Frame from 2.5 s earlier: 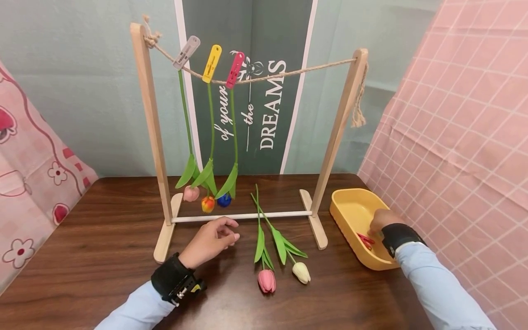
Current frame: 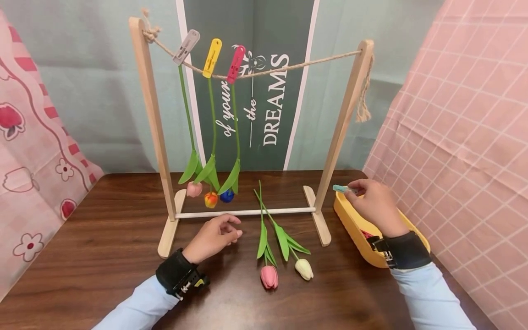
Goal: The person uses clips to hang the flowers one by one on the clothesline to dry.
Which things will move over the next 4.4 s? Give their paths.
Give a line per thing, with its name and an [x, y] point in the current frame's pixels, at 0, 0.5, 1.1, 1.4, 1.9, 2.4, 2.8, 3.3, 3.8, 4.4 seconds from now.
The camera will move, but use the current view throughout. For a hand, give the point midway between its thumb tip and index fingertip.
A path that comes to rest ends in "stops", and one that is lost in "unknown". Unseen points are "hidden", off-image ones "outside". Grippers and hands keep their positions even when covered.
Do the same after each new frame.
light blue clothespin: [342, 189] [327, 192] [306, 192] stops
deep pink tulip: [264, 234] [264, 234] [264, 234] [264, 234] [264, 234] [264, 234] [265, 235] [261, 232] [264, 227] [263, 221]
left hand: [245, 231] [245, 231] [245, 229] [252, 228] [263, 224] [271, 226] [271, 226] [269, 223] [273, 216] [272, 213]
right hand: [356, 191] [339, 195] [319, 195] [315, 195] stops

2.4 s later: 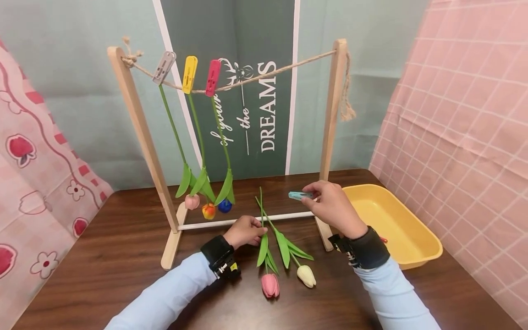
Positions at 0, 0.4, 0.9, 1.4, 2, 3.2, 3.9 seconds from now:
light blue clothespin: [299, 195] [299, 195] [297, 198] [297, 197] [295, 195] [287, 147] [272, 106]
deep pink tulip: [265, 241] [265, 241] [261, 239] [261, 233] [257, 227] [248, 196] [244, 181]
left hand: [269, 232] [270, 232] [268, 229] [269, 222] [265, 219] [257, 195] [254, 182]
right hand: [309, 199] [309, 199] [307, 201] [306, 200] [306, 198] [301, 147] [288, 100]

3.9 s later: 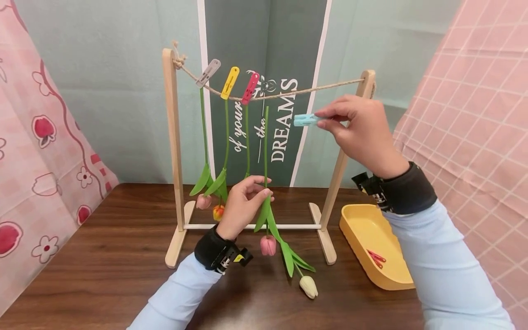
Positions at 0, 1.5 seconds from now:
light blue clothespin: [307, 120] [273, 93]
left hand: [276, 188] [277, 175]
right hand: [323, 117] [288, 79]

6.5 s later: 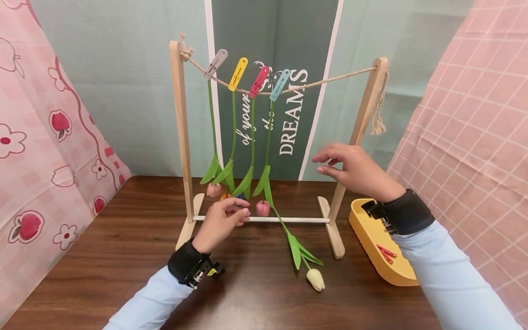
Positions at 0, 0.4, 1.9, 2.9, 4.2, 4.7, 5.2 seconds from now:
red clothespin: [387, 254] [387, 254] [387, 254] [387, 254] [381, 247] [381, 247] [385, 236]
left hand: [253, 211] [253, 216] [255, 230] [259, 236] stops
right hand: [322, 168] [327, 180] [373, 212] [393, 250] [399, 258] [400, 256] [403, 247]

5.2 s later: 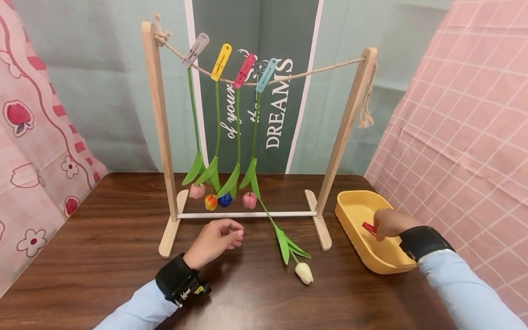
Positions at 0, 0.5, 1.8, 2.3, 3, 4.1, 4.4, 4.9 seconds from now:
red clothespin: [371, 229] [371, 209] [328, 201] [318, 199] [312, 201] stops
left hand: [247, 234] [247, 236] [247, 235] [247, 235] [261, 232] [286, 231] stops
right hand: [388, 239] [383, 219] [338, 206] [327, 203] [320, 204] stops

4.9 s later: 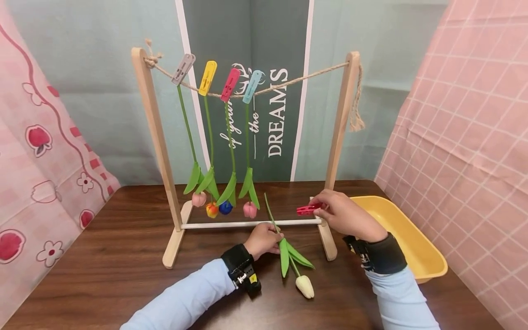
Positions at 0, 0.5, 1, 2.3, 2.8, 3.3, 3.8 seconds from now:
red clothespin: [309, 209] [311, 206] [314, 201] [319, 178] [315, 147] [309, 102] [295, 69]
white tulip: [285, 244] [288, 238] [285, 218] [279, 173] [276, 162] stops
left hand: [288, 238] [295, 230] [294, 218] [292, 179] [290, 168] [290, 166] [290, 164]
right hand: [319, 212] [321, 209] [325, 205] [332, 179] [328, 146] [325, 95] [311, 55]

